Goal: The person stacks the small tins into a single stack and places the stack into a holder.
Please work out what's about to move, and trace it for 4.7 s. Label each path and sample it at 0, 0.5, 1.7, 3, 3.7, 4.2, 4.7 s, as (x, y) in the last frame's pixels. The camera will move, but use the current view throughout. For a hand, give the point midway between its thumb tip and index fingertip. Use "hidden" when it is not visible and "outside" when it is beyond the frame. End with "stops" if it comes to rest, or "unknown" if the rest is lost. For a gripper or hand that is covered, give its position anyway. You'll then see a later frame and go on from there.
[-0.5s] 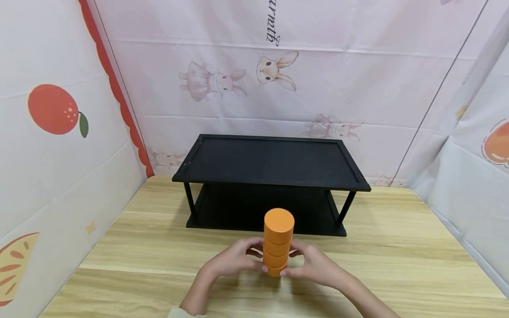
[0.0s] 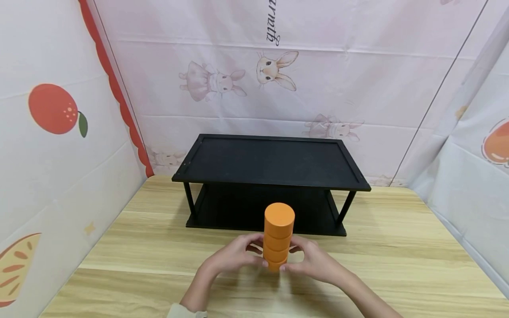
stack of orange tins: (278, 238) (278, 232) (279, 222) (281, 213) (280, 207) (280, 204) (279, 200)
left hand: (268, 251) (269, 247) (269, 239) (270, 231) (269, 226) (268, 223) (267, 220)
right hand: (274, 254) (276, 249) (277, 241) (278, 233) (278, 230) (277, 226) (277, 222)

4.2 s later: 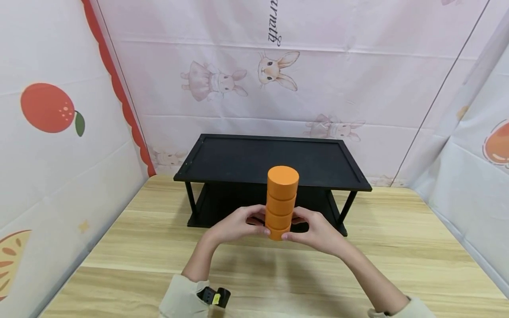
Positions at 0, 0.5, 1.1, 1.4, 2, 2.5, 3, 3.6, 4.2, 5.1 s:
stack of orange tins: (281, 203) (280, 199) (281, 197) (281, 193) (280, 190) (280, 186) (278, 184) (278, 180) (278, 178) (278, 172)
left hand: (269, 222) (268, 219) (269, 215) (268, 213) (268, 210) (268, 207) (266, 204) (266, 201) (266, 198) (265, 193)
right hand: (278, 225) (278, 222) (278, 218) (278, 217) (278, 214) (277, 210) (276, 208) (276, 204) (276, 202) (277, 196)

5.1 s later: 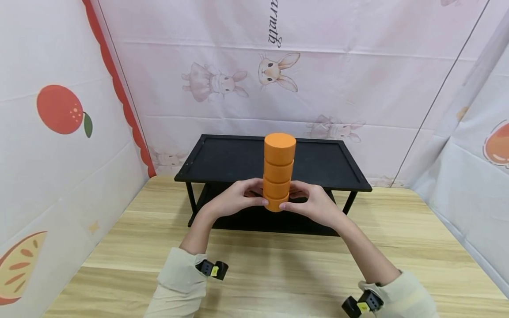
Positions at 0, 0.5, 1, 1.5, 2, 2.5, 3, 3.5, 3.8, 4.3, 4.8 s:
stack of orange tins: (278, 172) (279, 169) (278, 167) (279, 165) (279, 162) (278, 158) (277, 155) (277, 153) (278, 152) (279, 149) (278, 146)
left hand: (266, 193) (266, 190) (266, 188) (267, 187) (267, 184) (266, 180) (265, 177) (265, 174) (265, 173) (267, 170) (266, 166)
right hand: (278, 196) (277, 193) (277, 191) (278, 189) (277, 186) (277, 183) (276, 179) (276, 177) (276, 175) (277, 173) (276, 170)

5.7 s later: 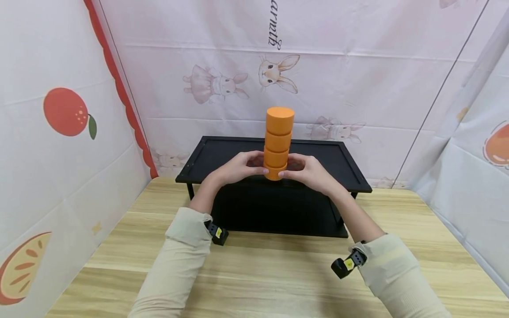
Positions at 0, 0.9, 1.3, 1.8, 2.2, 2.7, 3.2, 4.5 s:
stack of orange tins: (278, 143) (277, 140) (276, 139) (274, 138) (275, 138) (276, 134) stops
left hand: (267, 163) (267, 159) (265, 157) (264, 156) (265, 156) (266, 152) stops
right hand: (276, 166) (276, 162) (274, 161) (273, 159) (274, 158) (274, 155) stops

